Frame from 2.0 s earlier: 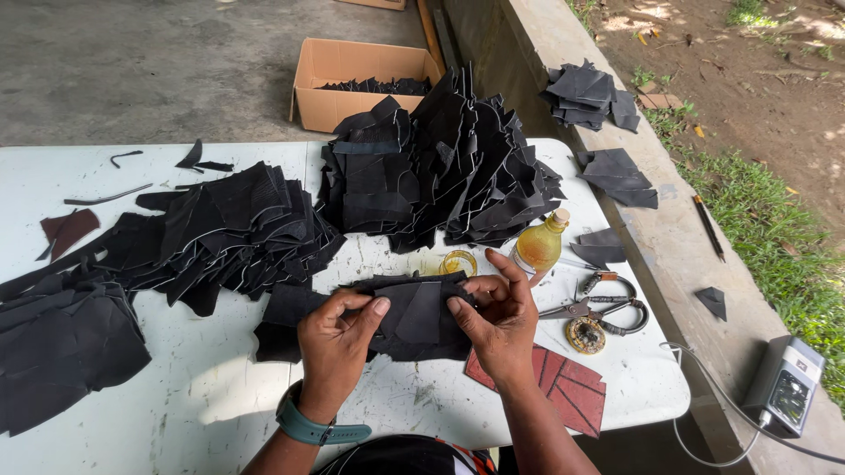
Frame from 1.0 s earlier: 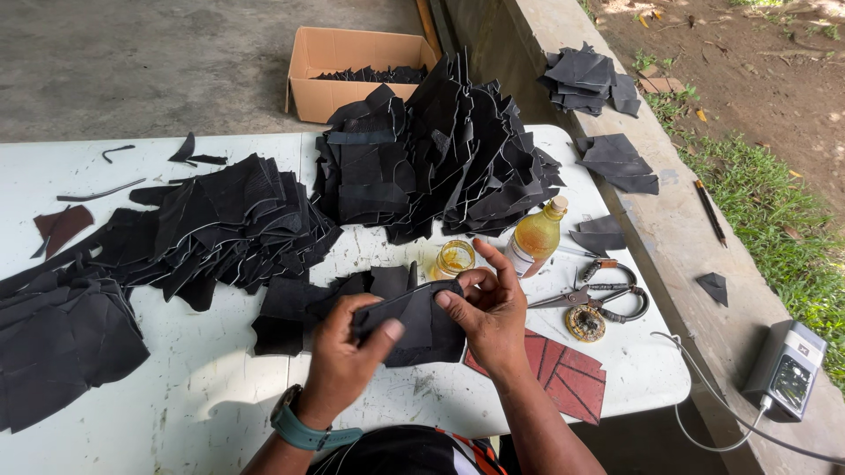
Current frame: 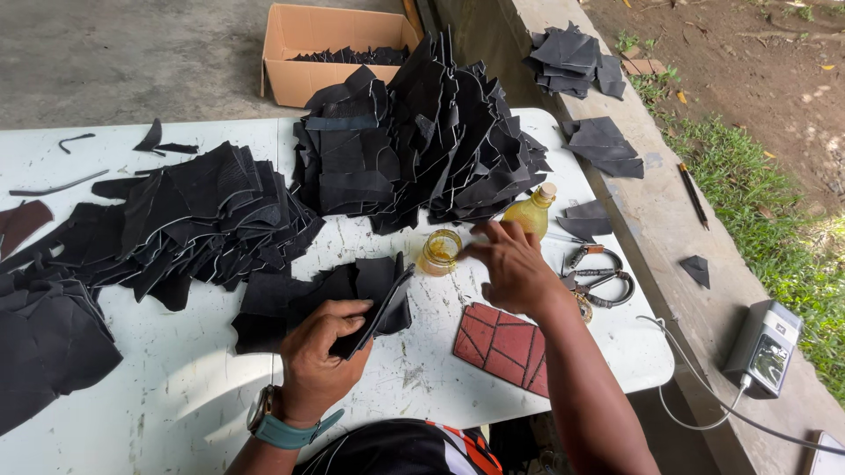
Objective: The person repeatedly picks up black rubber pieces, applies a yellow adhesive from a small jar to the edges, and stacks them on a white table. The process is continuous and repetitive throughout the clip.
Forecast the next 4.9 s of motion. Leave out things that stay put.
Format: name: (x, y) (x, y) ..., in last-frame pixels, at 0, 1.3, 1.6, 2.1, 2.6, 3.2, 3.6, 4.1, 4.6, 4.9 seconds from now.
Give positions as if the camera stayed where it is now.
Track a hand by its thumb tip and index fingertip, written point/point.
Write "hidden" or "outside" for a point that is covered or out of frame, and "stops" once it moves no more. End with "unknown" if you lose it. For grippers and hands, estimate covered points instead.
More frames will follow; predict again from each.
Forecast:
left hand: (371, 326)/(354, 327) (375, 329)/(362, 335) (362, 328)/(352, 327) (365, 330)/(349, 326) (386, 328)/(373, 325) (372, 326)/(361, 323) (360, 326)/(352, 315) (356, 325)/(353, 316) (360, 331)/(359, 311) (359, 327)/(357, 310)
right hand: (502, 286)/(461, 260) (452, 333)/(433, 286) (483, 299)/(455, 253) (497, 274)/(455, 251) (446, 359)/(431, 272) (459, 318)/(447, 280) (465, 271)/(455, 257) (445, 317)/(435, 260) (399, 422)/(363, 341) (419, 363)/(409, 280)

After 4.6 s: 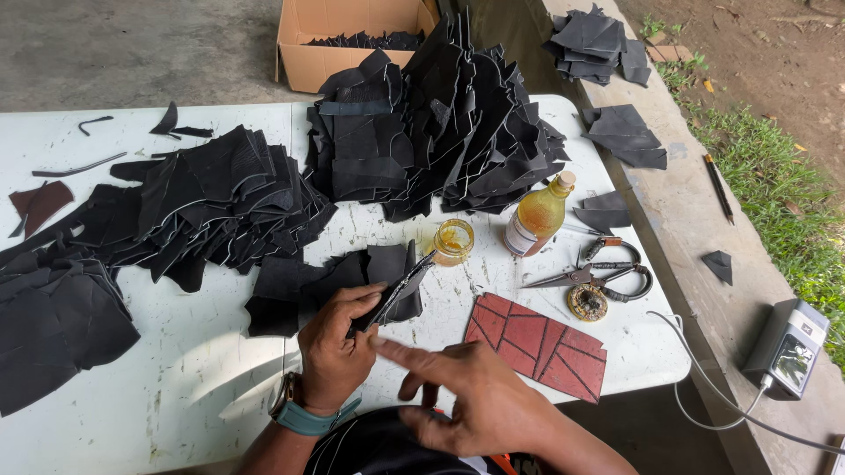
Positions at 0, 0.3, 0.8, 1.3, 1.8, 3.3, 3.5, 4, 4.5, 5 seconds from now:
stack of black rubber pieces with a rounded top piece: (393, 294) (388, 298) (397, 293) (412, 345) (418, 354) (412, 303) (409, 307) (406, 321) (226, 364) (244, 324)
left hand: (373, 316)/(372, 296) (373, 312)/(370, 295) (373, 313)/(378, 290) (391, 323)/(383, 281) (399, 345)/(377, 275) (367, 324)/(354, 330) (357, 328)/(349, 334) (355, 339)/(342, 349) (245, 317)/(242, 300) (290, 295)/(293, 273)
right hand: (410, 407)/(376, 325) (431, 349)/(423, 266) (400, 392)/(378, 322) (469, 371)/(453, 296) (438, 372)/(396, 315) (428, 356)/(426, 289) (441, 341)/(449, 278) (460, 309)/(469, 252) (430, 322)/(458, 244) (408, 335)/(419, 263)

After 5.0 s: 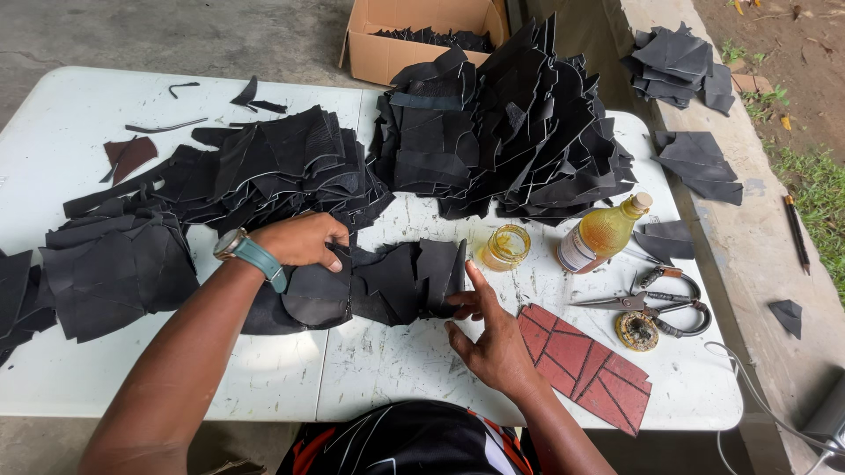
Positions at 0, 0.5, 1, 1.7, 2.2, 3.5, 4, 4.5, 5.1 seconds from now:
stack of black rubber pieces with angular edges: (277, 150) (277, 150) (316, 168) (367, 226) (452, 285) (457, 298) (462, 298) (470, 306) (449, 285)
left hand: (338, 272)/(342, 251) (343, 219)/(330, 203) (332, 159)/(321, 146) (338, 184)/(340, 183) (417, 264)/(405, 265) (414, 276)/(406, 292) (427, 281)/(416, 281) (445, 289)/(434, 282) (424, 300)/(398, 306)
right hand: (450, 330)/(473, 260) (458, 334)/(480, 267) (465, 344)/(482, 271) (467, 287)/(538, 210) (473, 269)/(525, 209) (500, 280)/(542, 230) (505, 280)/(547, 227) (501, 280)/(551, 220) (534, 266)/(494, 250)

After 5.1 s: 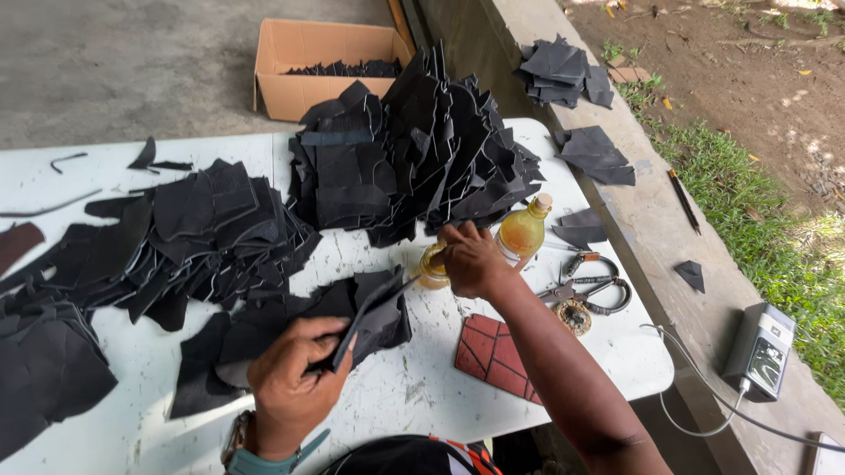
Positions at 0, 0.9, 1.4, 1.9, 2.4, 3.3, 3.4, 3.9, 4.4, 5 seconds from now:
left hand: (353, 336)/(326, 349) (364, 346)/(348, 362) (363, 344)/(347, 355) (352, 344)/(333, 350) (338, 340)/(313, 349) (348, 342)/(325, 353) (347, 342)/(325, 351) (350, 343)/(328, 351) (334, 343)/(313, 351) (338, 344)/(314, 354)
right hand: (466, 275)/(428, 267) (453, 343)/(433, 275) (422, 376)/(392, 331) (444, 336)/(434, 290) (452, 282)/(443, 267) (422, 344)/(414, 288) (431, 335)/(435, 275) (401, 361)/(380, 305) (454, 297)/(439, 246) (490, 289)/(450, 270)

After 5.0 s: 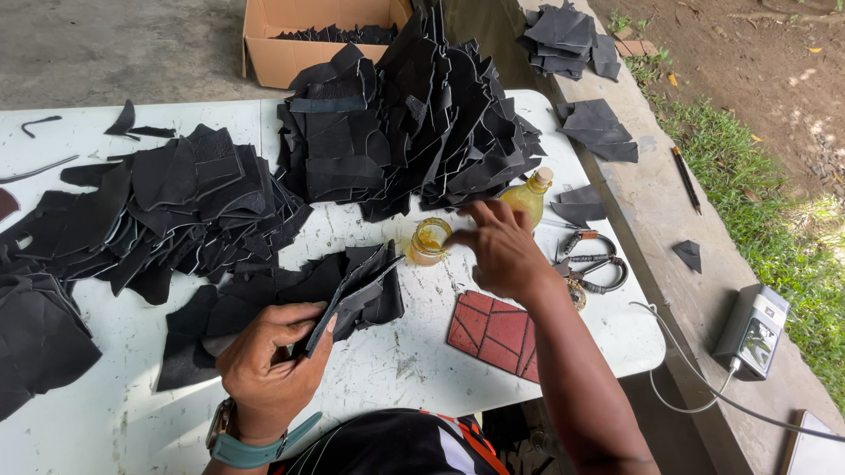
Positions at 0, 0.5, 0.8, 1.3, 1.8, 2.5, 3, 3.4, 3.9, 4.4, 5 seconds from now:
stack of black rubber pieces with angular edges: (350, 298) (365, 303) (367, 304) (360, 307) (359, 304) (365, 306) (366, 305) (366, 303) (359, 299) (365, 296) (376, 295)
left hand: (331, 319)/(306, 328) (344, 321)/(320, 333) (347, 322)/(321, 332) (347, 325)/(326, 335) (345, 323)/(318, 335) (344, 331)/(320, 329) (358, 323)/(335, 328) (358, 321)/(331, 332) (341, 323)/(315, 332) (352, 320)/(326, 326) (357, 322)/(334, 328)
right hand: (486, 266)/(445, 246) (447, 335)/(424, 274) (430, 346)/(396, 295) (414, 349)/(373, 298) (422, 331)/(395, 294) (472, 265)/(433, 243) (412, 371)/(370, 330) (406, 377)/(364, 332) (449, 281)/(438, 247) (435, 276)/(433, 247) (396, 370)/(354, 340)

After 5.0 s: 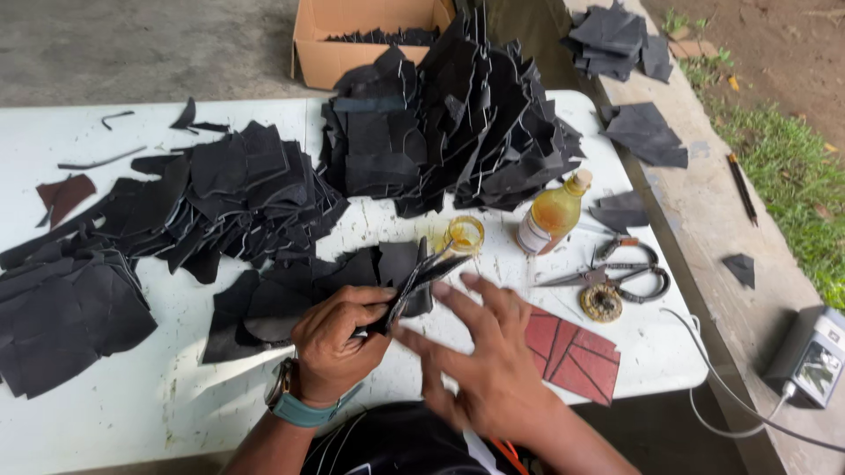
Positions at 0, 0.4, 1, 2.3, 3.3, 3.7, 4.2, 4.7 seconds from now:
stack of black rubber pieces with angular edges: (413, 286) (411, 289) (413, 291) (410, 298) (405, 290) (357, 311) (157, 392) (203, 327)
left hand: (394, 311)/(373, 314) (399, 315)/(372, 317) (392, 311)/(374, 319) (382, 320)/(372, 338) (392, 312)/(363, 317) (334, 285)/(316, 277) (185, 350)/(181, 325) (227, 301)/(241, 274)
right hand: (429, 359)/(391, 326) (431, 369)/(397, 339) (430, 357)/(408, 310) (450, 327)/(438, 270) (411, 358)/(402, 299) (449, 351)/(463, 291) (437, 320)/(461, 254) (419, 330)/(434, 265)

